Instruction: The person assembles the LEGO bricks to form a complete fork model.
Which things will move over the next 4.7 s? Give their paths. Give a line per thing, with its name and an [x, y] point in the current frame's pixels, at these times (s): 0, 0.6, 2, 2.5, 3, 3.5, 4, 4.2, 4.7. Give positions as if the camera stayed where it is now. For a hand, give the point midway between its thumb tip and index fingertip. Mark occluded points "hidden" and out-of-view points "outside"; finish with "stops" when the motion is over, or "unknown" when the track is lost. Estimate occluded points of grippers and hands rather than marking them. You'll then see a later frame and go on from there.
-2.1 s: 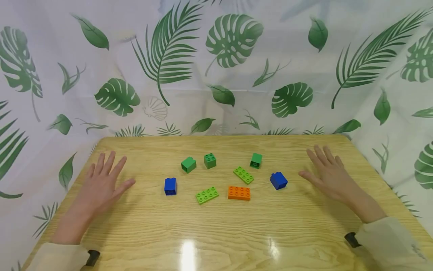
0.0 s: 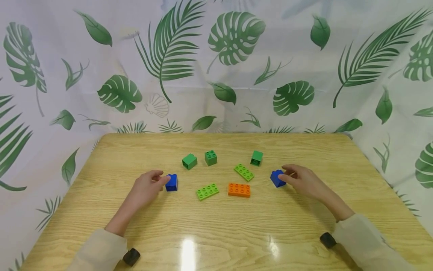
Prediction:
blue square brick: [172, 182] [172, 182] [171, 186] [172, 189] [172, 190] [173, 193] [181, 205] [186, 210] [196, 219]
blue square brick: [277, 178] [278, 178] [279, 181] [282, 185] [283, 185] [282, 187] [276, 195] [272, 198] [258, 206]
left hand: [177, 171] [182, 173] [182, 177] [182, 181] [183, 185] [185, 188] [193, 200] [197, 206] [207, 215]
right hand: [281, 168] [278, 170] [279, 174] [280, 179] [280, 183] [280, 183] [274, 192] [270, 195] [258, 201]

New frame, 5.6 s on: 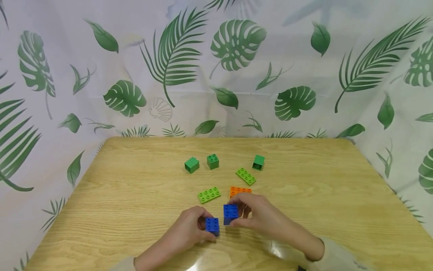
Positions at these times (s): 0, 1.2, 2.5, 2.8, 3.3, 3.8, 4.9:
blue square brick: [231, 214] [214, 221] stops
right hand: [235, 209] [220, 215] [219, 215] [218, 215] [221, 216] [217, 213] [219, 218]

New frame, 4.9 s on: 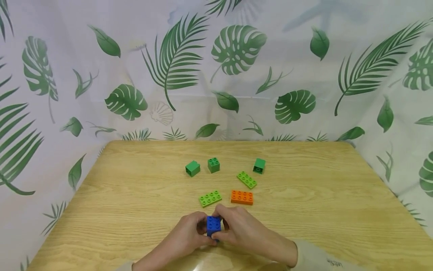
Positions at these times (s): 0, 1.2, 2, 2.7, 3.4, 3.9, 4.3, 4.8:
blue square brick: hidden hidden [201, 230] [183, 217] [162, 197] [158, 190] stops
blue square brick: [214, 225] [214, 225] [201, 219] [180, 208] [158, 188] [154, 181] stops
left hand: [222, 227] [220, 224] [208, 219] [190, 210] [171, 192] [167, 185] [166, 183] [162, 178]
right hand: [220, 221] [220, 222] [239, 203] [261, 185] [261, 178] [255, 174] [251, 175] [250, 176]

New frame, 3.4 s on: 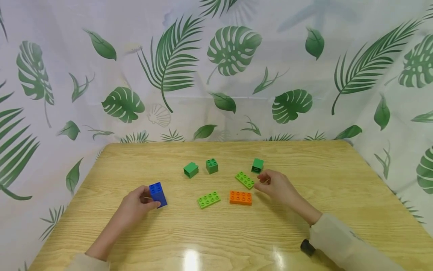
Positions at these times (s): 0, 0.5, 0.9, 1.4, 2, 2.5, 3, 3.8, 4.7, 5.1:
blue square brick: [160, 199] [155, 192] stops
blue square brick: [156, 190] [152, 183] [152, 180] stops
lime green flat plate: [245, 180] [245, 180] [245, 180] [245, 179] [248, 182] [257, 188] [264, 194] [268, 208] [258, 220] [249, 223]
lime green flat plate: [209, 199] [209, 199] [209, 199] [209, 199] [209, 199] [209, 199] [209, 199] [210, 198] [207, 214] [209, 222]
left hand: [169, 194] [165, 187] [165, 185] [160, 180] [168, 174] [195, 179] [212, 187] [221, 193] [218, 209] [221, 217]
right hand: [259, 178] [253, 175] [249, 175] [248, 176] [251, 179] [260, 185] [266, 191] [269, 204] [257, 215] [250, 219]

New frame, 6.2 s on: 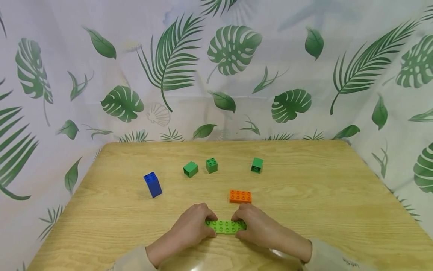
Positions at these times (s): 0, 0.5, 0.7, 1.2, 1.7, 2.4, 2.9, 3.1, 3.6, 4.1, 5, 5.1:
right hand: [239, 222] [240, 222] [240, 221] [239, 222] [238, 221] [255, 190] [269, 165] [267, 161] [262, 157] [259, 159] [257, 168] [258, 169]

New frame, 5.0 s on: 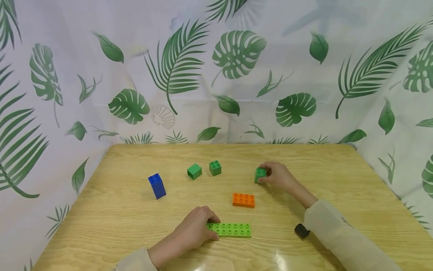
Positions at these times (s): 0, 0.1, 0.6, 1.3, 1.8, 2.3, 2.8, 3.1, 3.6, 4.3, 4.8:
green square brick: [260, 175] [261, 176] [263, 194] [253, 219] [248, 223] [248, 223] stops
left hand: [227, 223] [227, 224] [227, 224] [227, 224] [229, 223] [238, 223] stops
right hand: [261, 171] [262, 172] [263, 190] [253, 213] [248, 216] [248, 216] [247, 218] [248, 218] [248, 222] [248, 223] [246, 216]

